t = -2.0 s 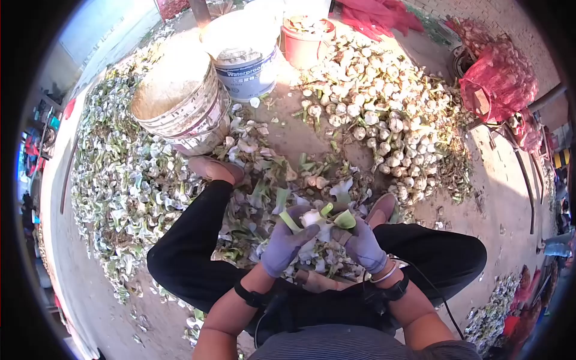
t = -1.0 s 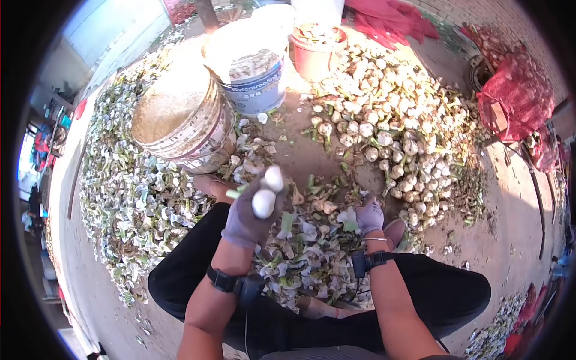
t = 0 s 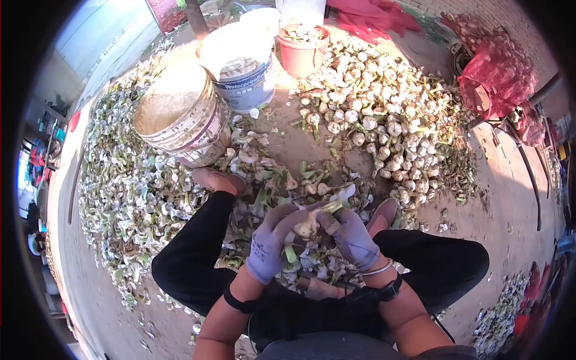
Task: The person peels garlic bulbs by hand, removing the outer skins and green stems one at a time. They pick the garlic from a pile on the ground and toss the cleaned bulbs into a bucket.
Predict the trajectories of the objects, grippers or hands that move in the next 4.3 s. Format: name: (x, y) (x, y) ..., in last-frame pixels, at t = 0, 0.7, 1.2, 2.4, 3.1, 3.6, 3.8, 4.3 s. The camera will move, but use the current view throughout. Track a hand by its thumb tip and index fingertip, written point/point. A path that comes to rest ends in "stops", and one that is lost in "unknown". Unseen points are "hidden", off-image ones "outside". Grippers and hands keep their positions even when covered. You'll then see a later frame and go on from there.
white garlic bulb with green stem: (291, 253) (304, 261) (281, 246) hidden hidden hidden hidden hidden
garlic bulb with pale green stem: (308, 225) (315, 224) (290, 224) hidden hidden hidden hidden hidden
left hand: (302, 240)/(302, 212) (313, 239)/(320, 227) (300, 245)/(293, 216) (209, 126)/(231, 121) (307, 238)/(301, 211) (304, 239)/(308, 227) (307, 237)/(302, 218) (306, 221)/(310, 219)
right hand: (320, 213)/(312, 215) (366, 217)/(348, 226) (420, 232)/(410, 257) (328, 190)/(328, 184) (316, 230)/(308, 215) (319, 220)/(318, 236) (326, 224)/(319, 224) (329, 216)/(322, 212)

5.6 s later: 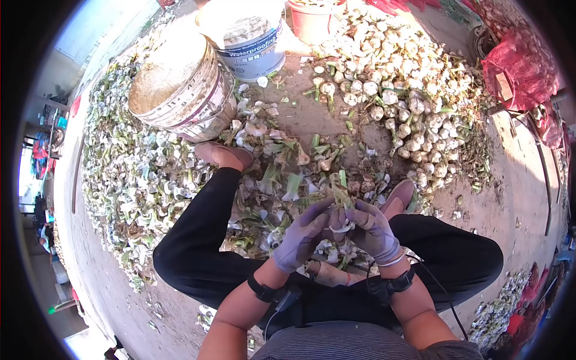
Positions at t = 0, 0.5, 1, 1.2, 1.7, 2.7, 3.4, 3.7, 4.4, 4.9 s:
garlic bulb with long green stem: (337, 220) (349, 238) (320, 176) (320, 176) (297, 175) (275, 173) (278, 199) (298, 219) (324, 263) (318, 264)
round garlic bulb with short stem: hidden hidden hidden hidden hidden hidden (338, 180) (328, 206) (334, 223) (330, 231)
left hand: (320, 218)/(332, 204) (331, 220)/(338, 222) (298, 200)/(303, 197) (299, 199)/(298, 194) (313, 191)/(301, 176) (284, 179)/(291, 188) (303, 200)/(304, 190) (331, 221)/(321, 193) (331, 236)/(330, 216) (320, 233)/(341, 216)
right hand: (352, 212)/(340, 213) (386, 202)/(372, 203) (401, 171)/(410, 166) (330, 188)/(343, 174) (309, 167)/(312, 171) (336, 175)/(342, 167) (333, 186)/(334, 180) (340, 195)/(334, 195) (348, 221)/(346, 211) (359, 221)/(347, 210)

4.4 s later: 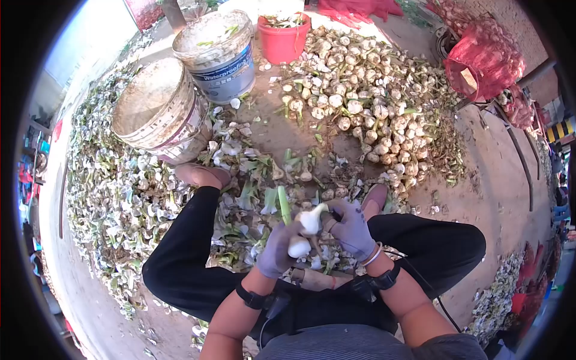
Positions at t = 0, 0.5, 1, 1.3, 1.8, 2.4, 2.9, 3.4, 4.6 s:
garlic bulb with long green stem: (298, 247) (292, 247) (261, 221) (247, 191) (256, 182) (289, 225) (327, 239) (319, 255) (256, 185)
round garlic bulb with short stem: (309, 221) (306, 230) (279, 212) (264, 197) hidden hidden hidden (314, 242) (255, 191)
garlic bulb with thin stem: hidden hidden hidden hidden (281, 187) (310, 221) (325, 228) (324, 221) (265, 175)
left hand: (307, 233)/(304, 216) (295, 230)/(315, 215) (258, 204)/(279, 194) (240, 193)/(257, 188) (288, 197)/(273, 180) (317, 234)/(301, 212) (315, 236)/(315, 220) (317, 233)/(316, 223) (251, 183)/(251, 174)
right hand: (321, 218)/(318, 210) (332, 219)/(320, 211) (375, 227)/(362, 237) (312, 169)/(314, 170) (283, 175)/(282, 188) (320, 204)/(313, 202) (332, 221)/(325, 225) (353, 215)/(337, 206) (330, 198)/(339, 192)

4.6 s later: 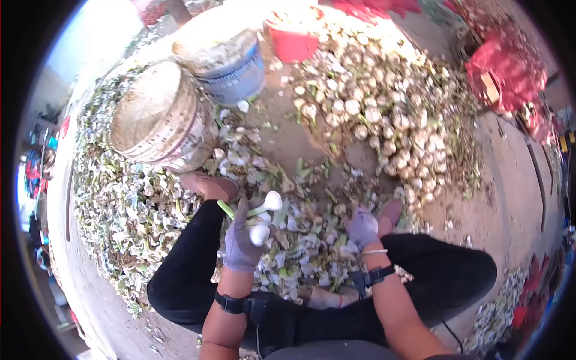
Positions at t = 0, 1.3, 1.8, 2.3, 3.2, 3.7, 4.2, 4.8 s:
small garlic bulb with green stem: hidden (320, 257) (311, 257) (294, 255) (320, 263) (291, 232) (297, 277) (304, 274)
large garlic bulb with green stem: hidden hidden hidden hidden hidden (309, 224) (306, 255) (321, 256)
left hand: (257, 211)/(257, 199) (307, 272)/(322, 269) (310, 265)/(307, 245) (307, 251)/(311, 235) (327, 246)/(332, 248) (309, 228)/(305, 213) (316, 262)/(301, 249) (327, 266)/(316, 248)
right hand: (342, 218)/(352, 210) (326, 252)/(320, 250) (335, 265)/(328, 246) (335, 255)/(315, 247) (324, 206)/(327, 200) (324, 211)/(317, 211) (321, 244)/(313, 240) (339, 241)/(327, 242)

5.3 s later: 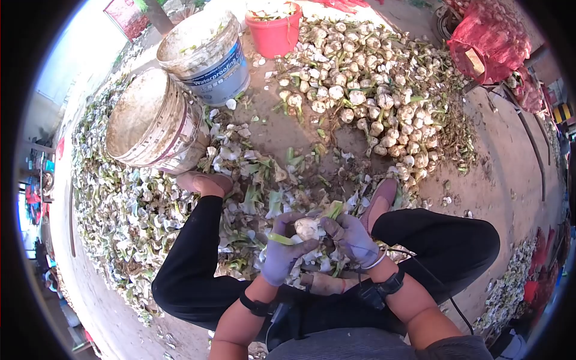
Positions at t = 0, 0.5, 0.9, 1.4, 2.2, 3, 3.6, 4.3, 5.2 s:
small garlic bulb with green stem: (286, 240) (304, 245) (277, 229) (284, 242) (245, 206) (304, 269) (308, 267) (274, 239) (269, 240)
large garlic bulb with green stem: (308, 229) (306, 223) (300, 220) (290, 224) hidden hidden hidden hidden hidden
garlic bulb with short pale stem: hidden hidden hidden hidden (266, 183) (306, 231) (314, 229) (306, 237) (301, 233)
left hand: (319, 247)/(302, 219) (298, 225)/(302, 215) (304, 227)/(307, 214) (297, 231)/(299, 215) (256, 195)/(251, 190) (315, 244)/(308, 222) (312, 235)/(307, 219) (297, 237)/(297, 225) (292, 235)/(292, 224)
right hand: (325, 217)/(320, 226) (324, 222)/(322, 211) (325, 223)/(317, 212) (341, 209)/(318, 210) (264, 172)/(268, 176) (321, 232)/(313, 217) (332, 230)/(328, 219) (337, 229)/(323, 228) (304, 232)/(310, 220)

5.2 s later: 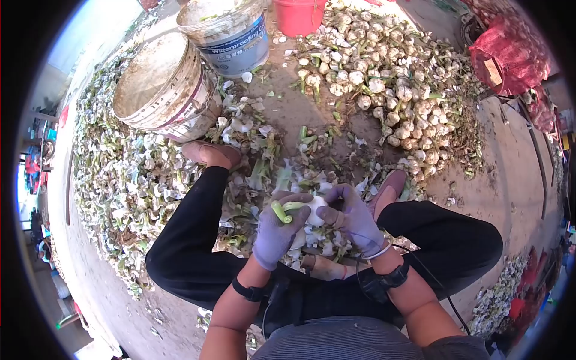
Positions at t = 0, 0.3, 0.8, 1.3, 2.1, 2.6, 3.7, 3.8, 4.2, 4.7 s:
small garlic bulb with green stem: (282, 214) (277, 213) (281, 223) (231, 184) (200, 9) hidden hidden hidden hidden hidden
large garlic bulb with green stem: hidden hidden (285, 205) (234, 167) hidden hidden hidden hidden hidden hidden
garlic bulb with short pale stem: (316, 211) (312, 209) (295, 191) (228, 149) hidden hidden hidden hidden hidden hidden
small round garlic bulb: hidden hidden hidden hidden hidden hidden (327, 235) (330, 234) (313, 216) (298, 227)
left hand: (307, 211)/(307, 199) (301, 209)/(302, 199) (276, 198)/(282, 190) (223, 165)/(219, 151) outside (201, 184)/(215, 167) (329, 245)/(329, 230) (330, 245)/(327, 228) (312, 223)/(312, 209) (302, 235)/(301, 214)
right hand: (320, 209)/(325, 197) (324, 212)/(330, 205) (323, 212)/(320, 207) (264, 237)/(260, 224) (277, 235)/(274, 231) (269, 239)/(267, 229) (347, 218)/(331, 219) (347, 220)/(331, 219) (338, 223)/(332, 210) (332, 215)/(336, 195)

